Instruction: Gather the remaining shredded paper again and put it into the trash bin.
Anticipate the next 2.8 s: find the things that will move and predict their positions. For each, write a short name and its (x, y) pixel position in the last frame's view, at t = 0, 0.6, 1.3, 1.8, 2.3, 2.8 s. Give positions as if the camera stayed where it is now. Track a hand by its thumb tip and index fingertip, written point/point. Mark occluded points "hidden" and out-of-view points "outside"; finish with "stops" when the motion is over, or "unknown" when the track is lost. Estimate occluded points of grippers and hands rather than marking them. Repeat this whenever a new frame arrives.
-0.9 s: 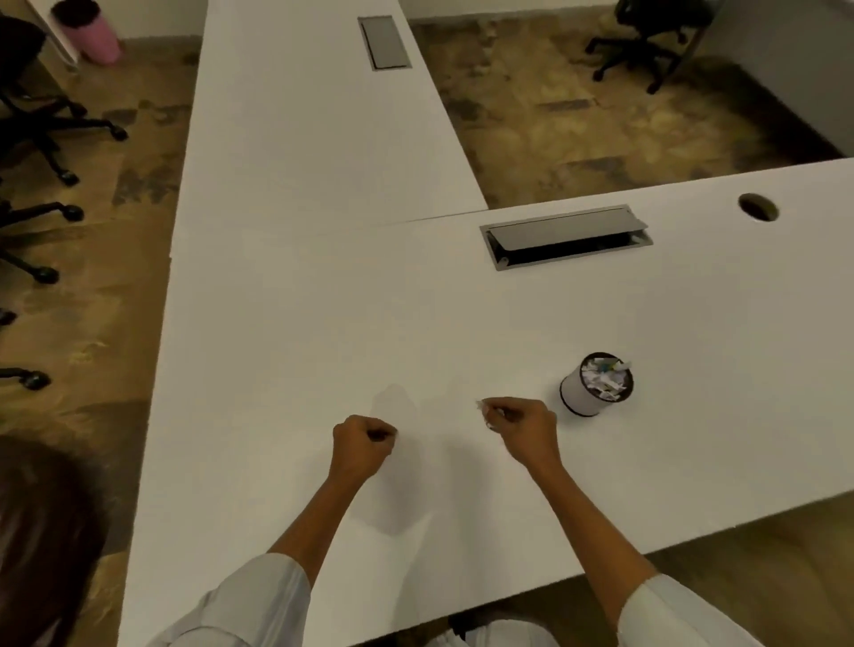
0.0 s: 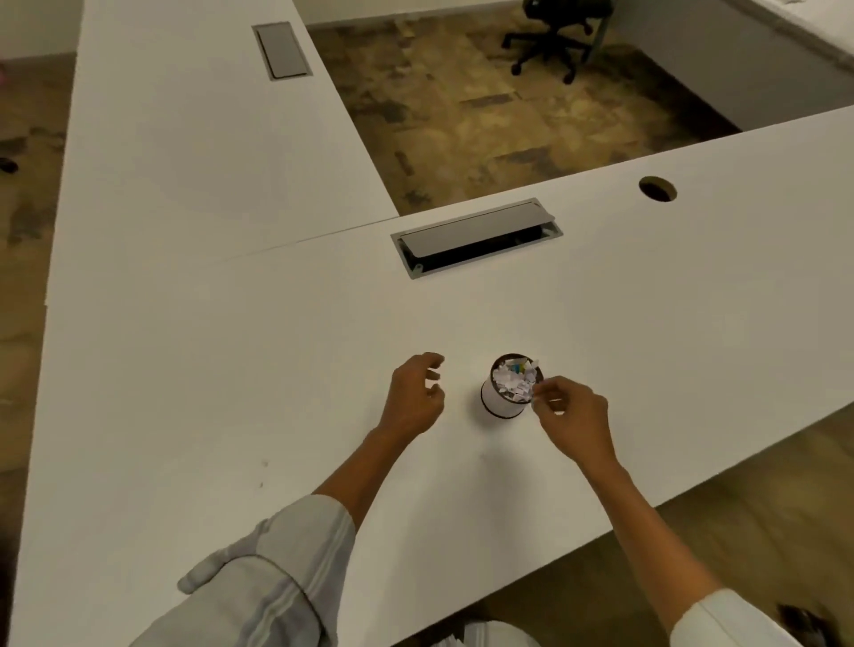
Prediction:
tiny white paper scraps: (264, 467) (264, 467) (254, 463) (310, 499) (509, 371) hidden
left hand: (433, 389)/(440, 361) (256, 548)/(222, 507) (224, 574)/(192, 536) (231, 581)/(202, 543) (255, 520)/(215, 487) (203, 490)/(175, 454)
right hand: (538, 400)/(534, 395) (452, 454)/(442, 453) (257, 483)/(264, 487) (323, 509)/(320, 511) (511, 372)/(507, 368) (511, 367)/(511, 360)

